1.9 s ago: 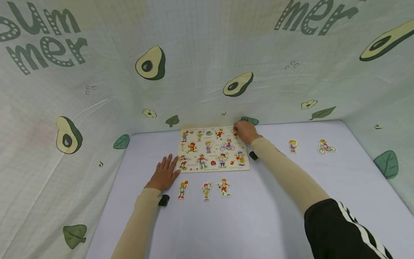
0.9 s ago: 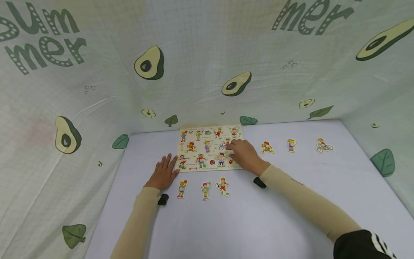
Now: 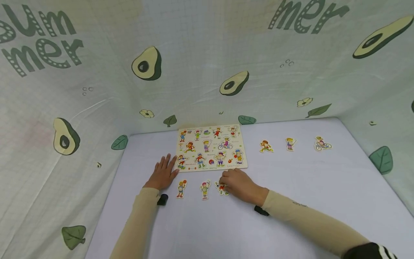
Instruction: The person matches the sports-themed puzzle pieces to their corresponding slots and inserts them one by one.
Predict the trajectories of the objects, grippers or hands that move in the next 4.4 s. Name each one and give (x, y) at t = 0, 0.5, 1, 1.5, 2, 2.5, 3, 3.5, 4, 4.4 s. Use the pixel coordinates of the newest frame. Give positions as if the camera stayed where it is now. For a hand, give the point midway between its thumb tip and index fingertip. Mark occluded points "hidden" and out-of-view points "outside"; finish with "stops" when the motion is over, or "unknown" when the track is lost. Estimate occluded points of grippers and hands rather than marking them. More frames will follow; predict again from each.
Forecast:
soccer player puzzle piece: (222, 188) (222, 188) (222, 186) (226, 165) (228, 152) (224, 143) (221, 136) (219, 134) stops
right hand: (224, 190) (223, 187) (224, 184) (229, 166) (229, 152) (226, 143) (222, 133) (220, 131) stops

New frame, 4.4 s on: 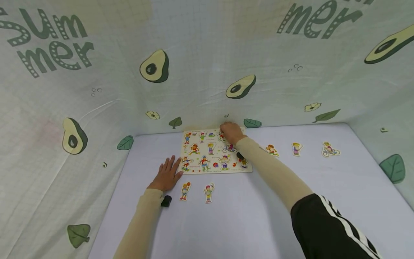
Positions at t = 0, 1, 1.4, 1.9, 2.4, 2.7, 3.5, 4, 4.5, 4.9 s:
green-shirted racket player puzzle piece: (209, 194) (209, 194) (209, 194) (209, 194) (209, 194) (209, 194) (209, 194) (210, 190) (214, 176) (218, 165)
right hand: (223, 134) (223, 135) (217, 153) (211, 178) (210, 192) (210, 194) (208, 197) (210, 193) (212, 178) (217, 167)

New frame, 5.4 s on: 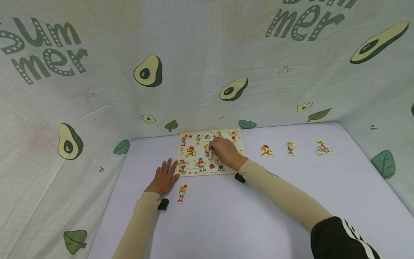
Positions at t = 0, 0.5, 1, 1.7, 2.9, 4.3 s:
green-shirted racket player puzzle piece: (212, 152) (205, 145) (202, 141) (199, 138) stops
right hand: (211, 152) (204, 144) (202, 140) (199, 139) (197, 140) (183, 184)

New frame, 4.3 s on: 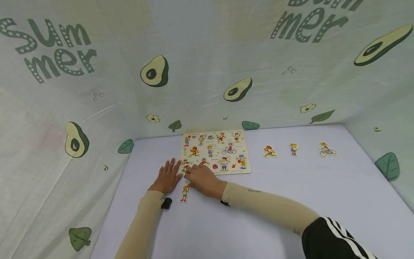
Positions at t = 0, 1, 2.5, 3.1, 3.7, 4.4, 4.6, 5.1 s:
basketball player puzzle piece: (185, 194) (184, 194) (189, 145) (188, 141) stops
right hand: (187, 183) (183, 193) (190, 144) (189, 140) (186, 139) (187, 140) (187, 140) (196, 145)

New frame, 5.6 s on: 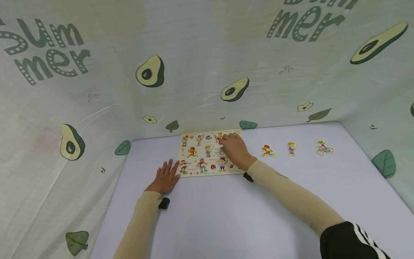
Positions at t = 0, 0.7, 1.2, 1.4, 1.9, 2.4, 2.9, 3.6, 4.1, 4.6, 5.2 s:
running child puzzle piece: (267, 151) (267, 151) (267, 151) (267, 151) (267, 150) (262, 148) (247, 149) (231, 149) (219, 149) (205, 151) (193, 151)
right hand: (222, 148) (261, 149) (270, 153) (270, 153) (271, 151) (265, 148) (251, 149) (231, 150) (220, 151) (205, 151) (192, 151)

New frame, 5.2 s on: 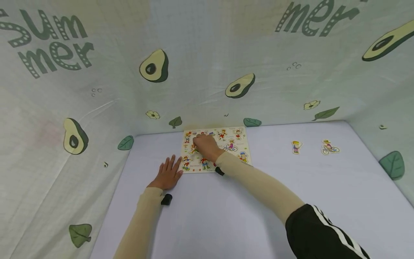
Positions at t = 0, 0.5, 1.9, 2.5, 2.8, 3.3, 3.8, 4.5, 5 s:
purple-clad baseball player puzzle piece: (296, 147) (296, 147) (296, 147) (296, 147) (296, 147) hidden hidden (296, 146) (277, 144)
right hand: (195, 147) (194, 148) (207, 144) (235, 144) (250, 146) (280, 147) (299, 148) (300, 147) (280, 143)

